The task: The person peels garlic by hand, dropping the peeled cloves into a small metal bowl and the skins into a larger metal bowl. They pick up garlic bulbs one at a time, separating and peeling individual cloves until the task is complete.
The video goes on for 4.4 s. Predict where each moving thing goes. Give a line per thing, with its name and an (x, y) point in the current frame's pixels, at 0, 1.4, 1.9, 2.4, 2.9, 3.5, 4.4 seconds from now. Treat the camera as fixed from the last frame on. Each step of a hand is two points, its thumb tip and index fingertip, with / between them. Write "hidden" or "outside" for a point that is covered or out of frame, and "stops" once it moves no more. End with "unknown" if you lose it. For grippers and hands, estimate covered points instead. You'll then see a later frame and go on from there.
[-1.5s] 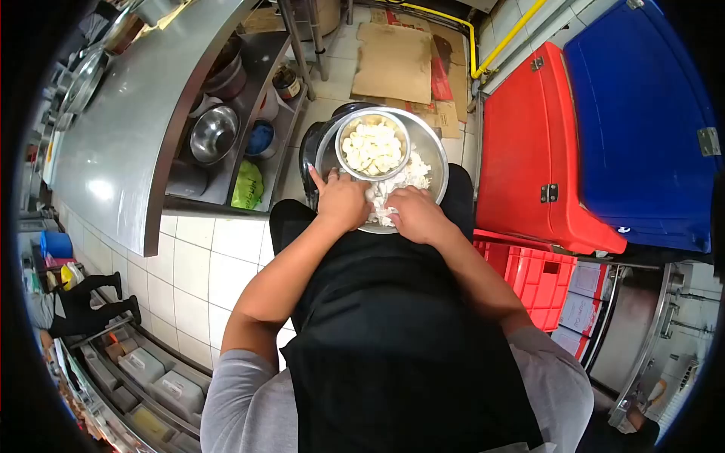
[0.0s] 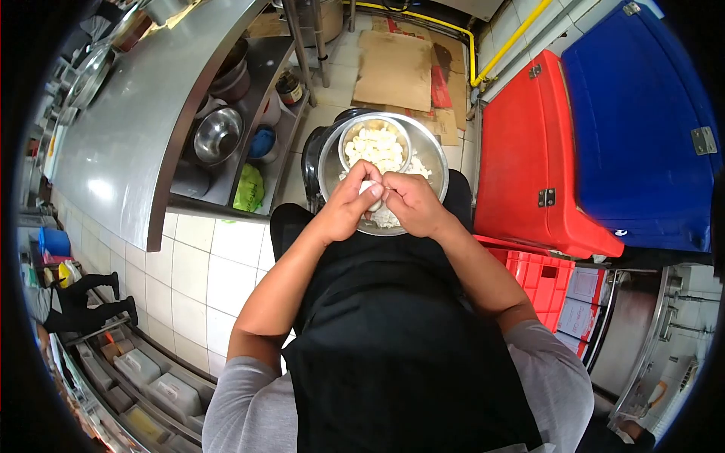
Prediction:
white garlic bulb: (370, 191) (369, 168) (368, 180) (354, 176) (358, 178) (362, 189) (350, 183)
left hand: (383, 187)/(379, 185) (369, 162)/(371, 166) (367, 170)/(375, 171) (370, 172)/(363, 168) (373, 176)/(366, 170) (359, 174)/(369, 177) (349, 173)/(358, 171)
right hand: (383, 194)/(383, 193) (368, 177)/(368, 171) (378, 175)/(380, 179) (369, 185)/(370, 179) (370, 190)/(375, 184) (374, 176)/(370, 177) (370, 187)/(368, 176)

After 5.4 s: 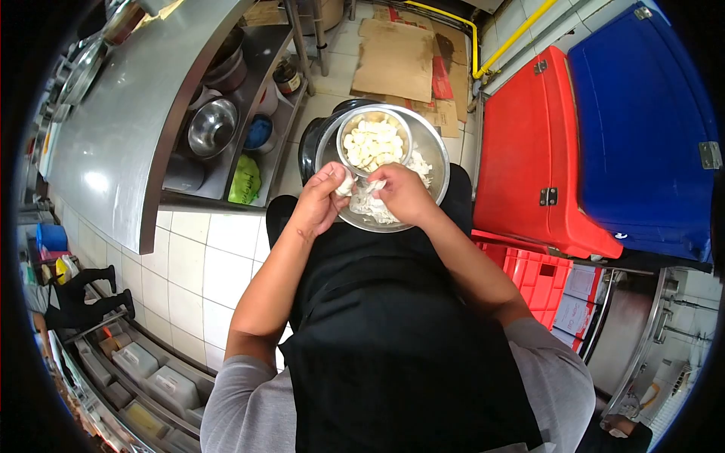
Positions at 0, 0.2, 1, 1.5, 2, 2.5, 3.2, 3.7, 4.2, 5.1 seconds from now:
garlic clove: hidden hidden hidden hidden hidden hidden hidden hidden (373, 181) (361, 159)
left hand: (341, 169)/(351, 170) (342, 166)/(351, 167) (352, 179)/(356, 170) (351, 171)/(358, 160) (362, 178)/(359, 174) (368, 182)/(361, 179) (348, 181)/(349, 174) (362, 193)/(363, 174) (365, 203)/(358, 182) (365, 161)/(363, 145)
right hand: (372, 186)/(369, 181) (364, 191)/(364, 179) (369, 184)/(366, 183) (359, 191)/(361, 174) (358, 196)/(362, 177) (359, 199)/(354, 173) (377, 202)/(365, 184) (367, 187)/(363, 180) (373, 178)/(367, 172) (369, 145)/(365, 149)

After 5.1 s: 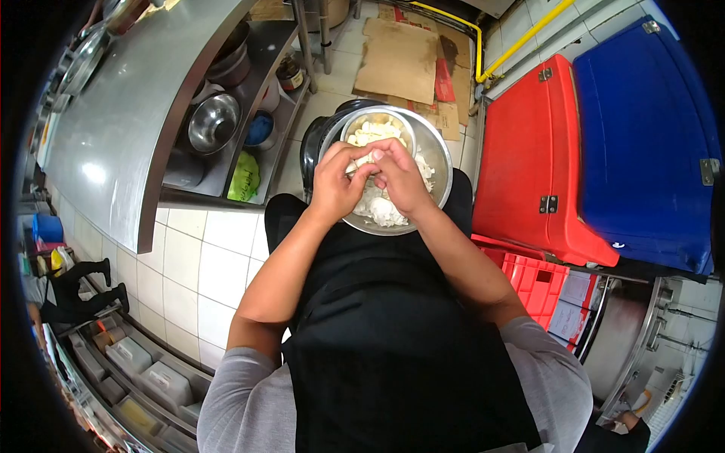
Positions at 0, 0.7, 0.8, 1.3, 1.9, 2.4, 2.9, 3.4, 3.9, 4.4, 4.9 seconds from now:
white garlic bulb: hidden hidden hidden hidden hidden hidden hidden (349, 175) (368, 182) stops
garlic clove: (366, 162) (370, 162) (371, 162) (365, 161) (373, 154) (386, 157) hidden hidden hidden hidden hidden
left hand: (370, 164)/(369, 147) (370, 172)/(369, 157) (369, 172)/(367, 157) (370, 171)/(367, 157) (370, 165)/(373, 149) (375, 173)/(379, 161) (360, 184)/(351, 174) (358, 186)/(355, 159) (366, 194)/(368, 173) (370, 187)/(372, 169) (372, 192)/(373, 172)
right hand: (375, 148)/(371, 152) (379, 157)/(377, 155) (379, 158)/(378, 155) (374, 161)/(373, 157) (373, 157)/(371, 157) (374, 156)/(374, 158) (380, 130)/(381, 118) (377, 177)/(381, 171) (377, 175)/(375, 168) (379, 169)/(382, 165) (371, 179)/(374, 170)

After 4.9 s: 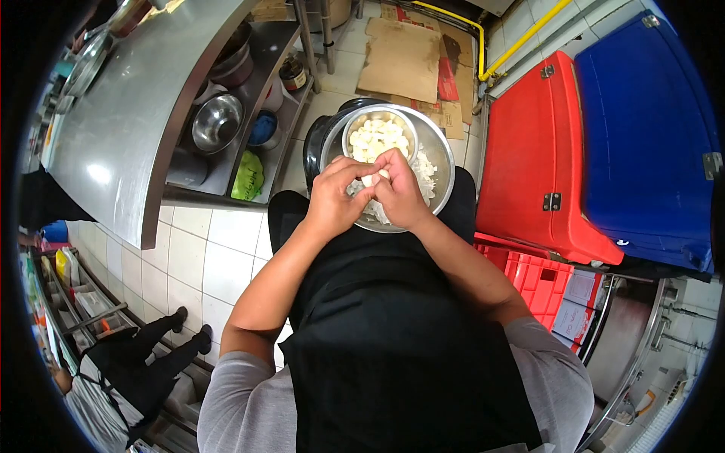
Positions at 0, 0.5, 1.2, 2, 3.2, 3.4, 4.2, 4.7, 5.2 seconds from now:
white garlic bulb: (373, 178) (376, 184) (387, 172) hidden hidden hidden hidden hidden hidden
white garlic bulb: hidden hidden hidden hidden hidden hidden hidden (385, 173) (368, 165)
left hand: (373, 189)/(374, 170) (375, 195)/(379, 173) (367, 180)/(370, 177) (360, 187)/(362, 178) (393, 199)/(389, 194) (397, 196)/(395, 186) (394, 203)/(387, 192) (386, 184)/(373, 171) (377, 174)/(360, 163)
right hand: (372, 176)/(375, 167) (377, 185)/(378, 173) (383, 172)/(374, 169) (600, 450)/outside outside outside/(592, 450) (565, 408)/(506, 422) (553, 433)/(544, 419) (405, 376)/(375, 362)

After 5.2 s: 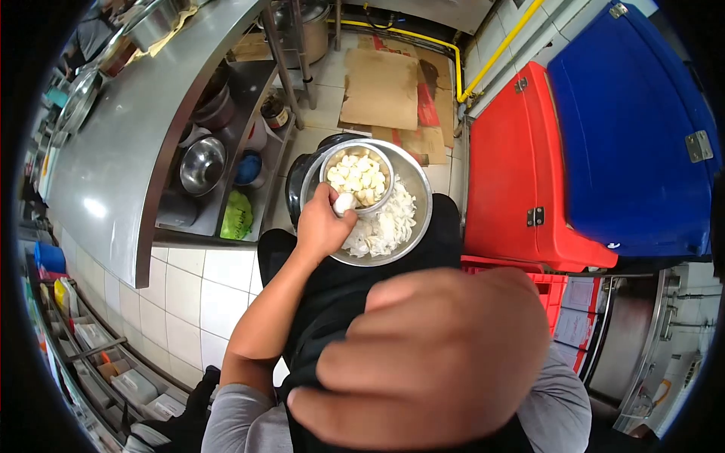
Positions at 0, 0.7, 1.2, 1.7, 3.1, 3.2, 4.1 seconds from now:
white garlic bulb: (343, 203) (336, 197) (343, 208) (341, 204) (322, 199) (321, 199) (338, 199)
left hand: (352, 211)/(335, 201) (334, 207)/(340, 183) (344, 218)/(344, 192) (343, 215)/(339, 191) (320, 205)/(319, 181) (320, 206)/(319, 182) (335, 198)/(345, 189)
right hand: (352, 403)/(322, 390) (393, 237)/(373, 222) (349, 212)/(356, 213) (350, 208)/(353, 210) (338, 201)/(340, 198) (339, 199)/(341, 196) (354, 196)/(359, 197)

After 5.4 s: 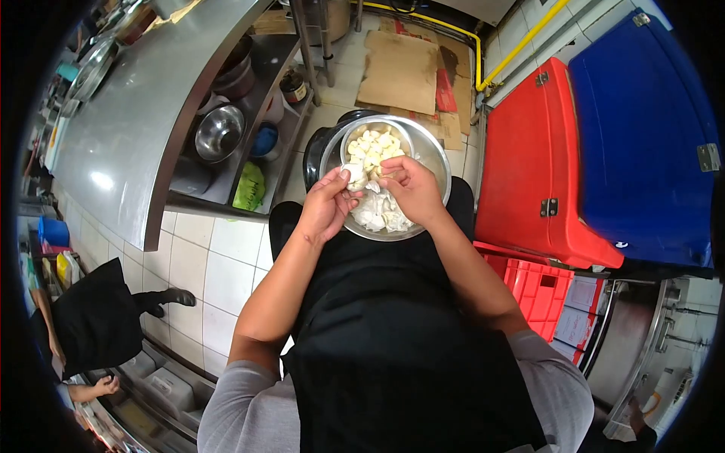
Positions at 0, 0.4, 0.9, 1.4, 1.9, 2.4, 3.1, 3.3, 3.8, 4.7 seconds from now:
white garlic bulb: (355, 177) (361, 186) (361, 182) (369, 200) (367, 197) (370, 198) (371, 203) (371, 206) (364, 202) (370, 189)
left hand: (344, 172)/(355, 170) (352, 178)/(353, 183) (350, 172)/(356, 174) (366, 187)/(366, 192) (360, 170)/(368, 180) (364, 175)/(364, 182) (364, 178)/(367, 188) (378, 189)/(373, 178) (362, 177)/(368, 188) (386, 198)/(375, 178)
right hand: (384, 181)/(386, 167) (365, 182)/(367, 177) (372, 184)/(373, 173) (373, 187)/(370, 188) (372, 195)/(377, 192) (375, 195)/(372, 190) (377, 197)/(377, 197) (375, 198)/(376, 202) (389, 197)/(390, 196) (382, 201)/(381, 183)

